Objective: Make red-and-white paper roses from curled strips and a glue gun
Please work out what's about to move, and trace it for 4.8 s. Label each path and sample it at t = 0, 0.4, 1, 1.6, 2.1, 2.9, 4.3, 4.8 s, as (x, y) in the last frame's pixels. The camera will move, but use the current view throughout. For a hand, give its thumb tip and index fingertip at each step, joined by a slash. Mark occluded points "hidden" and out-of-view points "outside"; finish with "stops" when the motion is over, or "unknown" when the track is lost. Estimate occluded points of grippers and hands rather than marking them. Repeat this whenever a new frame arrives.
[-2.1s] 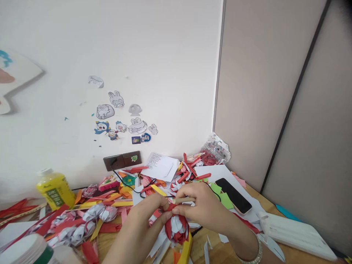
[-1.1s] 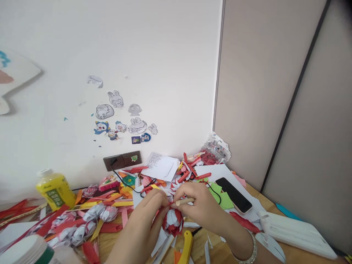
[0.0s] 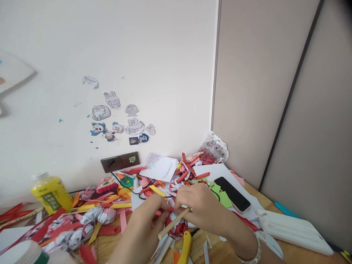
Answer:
red-and-white paper rose: (176, 224) (177, 228) (173, 239) (173, 241) (174, 242) (174, 238) (165, 218) (172, 196)
thin wooden stick: (186, 211) (190, 204) (188, 208) (188, 212) (189, 215) (195, 216) (184, 213) (194, 193)
left hand: (163, 211)/(169, 218) (167, 214)/(173, 217) (171, 208)/(167, 217) (169, 209)/(164, 220) (168, 209)/(164, 219) (168, 208)/(163, 216) (158, 192)/(159, 196) (169, 199)/(168, 180)
right hand: (177, 206)/(179, 216) (177, 208)/(174, 213) (169, 219)/(163, 219) (170, 226)/(168, 231) (171, 226)/(170, 231) (175, 223)/(170, 235) (166, 246)/(155, 209) (173, 211)/(165, 185)

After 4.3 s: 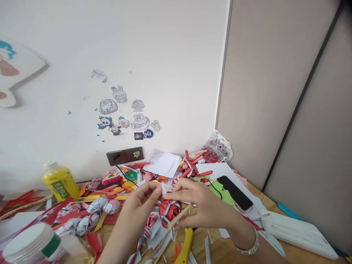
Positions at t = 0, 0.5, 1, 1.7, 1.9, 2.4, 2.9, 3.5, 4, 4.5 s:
red-and-white paper rose: (171, 210) (177, 190) (174, 187) (169, 186) (168, 186) (169, 187) (175, 188) (164, 195) (166, 195) (173, 192)
thin wooden stick: (189, 208) (199, 188) (200, 189) (191, 200) (190, 200) (193, 200) (202, 177) (188, 190) (188, 186) (194, 185)
left hand: (163, 185)/(164, 190) (174, 193)/(173, 175) (172, 191)/(169, 173) (169, 187)/(164, 174) (168, 187)/(162, 174) (171, 193)/(163, 174) (173, 192)/(165, 171) (176, 193)/(167, 178) (178, 191)/(167, 175) (169, 193)/(154, 168)
right hand: (171, 237)/(161, 202) (180, 204)/(171, 179) (177, 198)/(173, 177) (180, 193)/(170, 169) (181, 192)/(171, 169) (181, 193)/(171, 169) (186, 174)/(179, 179) (181, 186)/(176, 176) (185, 182)/(178, 185) (183, 180)/(179, 184)

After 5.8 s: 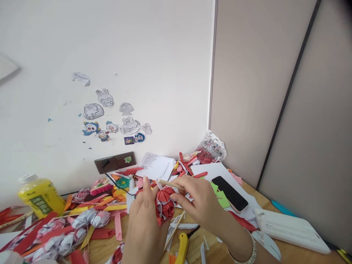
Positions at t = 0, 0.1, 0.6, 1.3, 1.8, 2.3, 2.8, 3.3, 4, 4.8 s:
red-and-white paper rose: (164, 202) (165, 202) (164, 203) (162, 204) (163, 203) (160, 201) (164, 209) (155, 191) (159, 198) (161, 198)
thin wooden stick: (188, 191) (190, 190) (188, 193) (186, 199) (187, 197) (186, 203) (191, 186) (185, 189) (180, 192) (186, 194)
left hand: (158, 205)/(142, 177) (160, 204)/(145, 179) (157, 206)/(152, 176) (157, 206)/(148, 180) (159, 205)/(146, 179) (156, 206)/(143, 175) (158, 216)/(162, 193) (161, 195)/(149, 176) (163, 200)/(156, 183) (166, 199)/(151, 183)
right hand: (171, 193)/(168, 189) (172, 192)/(170, 191) (173, 191)/(173, 196) (173, 194)/(169, 193) (174, 192)/(171, 196) (173, 197)/(167, 191) (179, 183)/(170, 188) (173, 186)/(169, 188) (175, 189)/(165, 186) (176, 188)/(169, 180)

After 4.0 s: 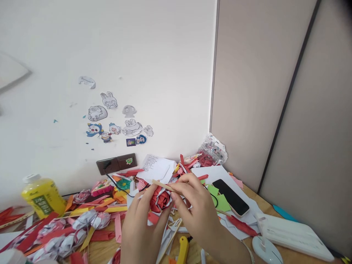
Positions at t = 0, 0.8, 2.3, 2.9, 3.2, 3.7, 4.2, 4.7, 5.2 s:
thin wooden stick: (181, 194) (187, 196) (188, 192) (187, 198) (186, 197) (191, 196) (189, 199) (189, 199) (190, 196)
left hand: (164, 202)/(157, 184) (168, 201)/(153, 185) (162, 205)/(152, 189) (162, 205)/(155, 190) (163, 203)/(154, 190) (162, 204)/(155, 189) (163, 202)/(155, 190) (163, 204)/(156, 190) (167, 203)/(155, 184)
right hand: (177, 191)/(166, 187) (178, 190)/(171, 181) (177, 190)/(173, 185) (180, 192)/(172, 192) (180, 190)/(171, 186) (179, 189)/(176, 198) (181, 191)/(173, 192) (181, 191)/(174, 194) (182, 193)/(168, 186)

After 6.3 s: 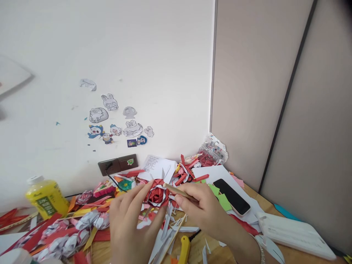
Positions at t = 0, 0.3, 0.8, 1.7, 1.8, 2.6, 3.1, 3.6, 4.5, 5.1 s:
red-and-white paper rose: (157, 194) (160, 200) (163, 201) (164, 203) stops
thin wooden stick: (188, 197) (188, 188) (191, 195) (190, 198) (190, 198) (190, 201) (190, 198) (189, 201) (191, 199) (187, 205)
left hand: (158, 200)/(154, 185) (163, 202)/(159, 185) (165, 206)/(154, 188) (161, 204)/(154, 190) (161, 204)/(154, 189) (160, 206)/(155, 190) (161, 205)/(155, 192) (162, 206)/(156, 193) (160, 206)/(153, 192) (163, 205)/(154, 190)
right hand: (177, 198)/(180, 214) (183, 187)/(172, 187) (178, 193)/(167, 188) (179, 194)/(169, 191) (177, 195)/(169, 192) (177, 196)/(169, 195) (178, 194)/(176, 198) (179, 196)/(172, 195) (178, 195)/(173, 195) (181, 196)/(172, 193)

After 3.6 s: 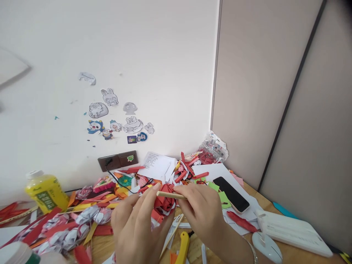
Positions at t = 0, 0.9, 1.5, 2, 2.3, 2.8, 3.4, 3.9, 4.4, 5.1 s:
red-and-white paper rose: (164, 201) (164, 202) (164, 201) (165, 201) (165, 201) (163, 198) (161, 190) (158, 196) (168, 201) (172, 204)
thin wooden stick: (190, 198) (192, 196) (188, 201) (192, 198) (190, 200) (192, 194) (190, 197) (187, 190) (196, 190) (205, 193)
left hand: (162, 202)/(157, 189) (160, 202)/(153, 188) (163, 201)/(155, 186) (162, 202)/(154, 187) (165, 202)/(156, 185) (166, 203)/(154, 183) (164, 199)/(151, 179) (163, 200)/(157, 182) (165, 205)/(157, 180) (165, 207)/(168, 184)
right hand: (180, 193)/(173, 191) (179, 192)/(173, 192) (182, 193)/(173, 189) (180, 192)/(174, 191) (180, 194)/(172, 191) (181, 190)/(173, 199) (179, 194)/(167, 196) (182, 191)/(171, 190) (181, 191)/(176, 195) (182, 189)/(180, 198)

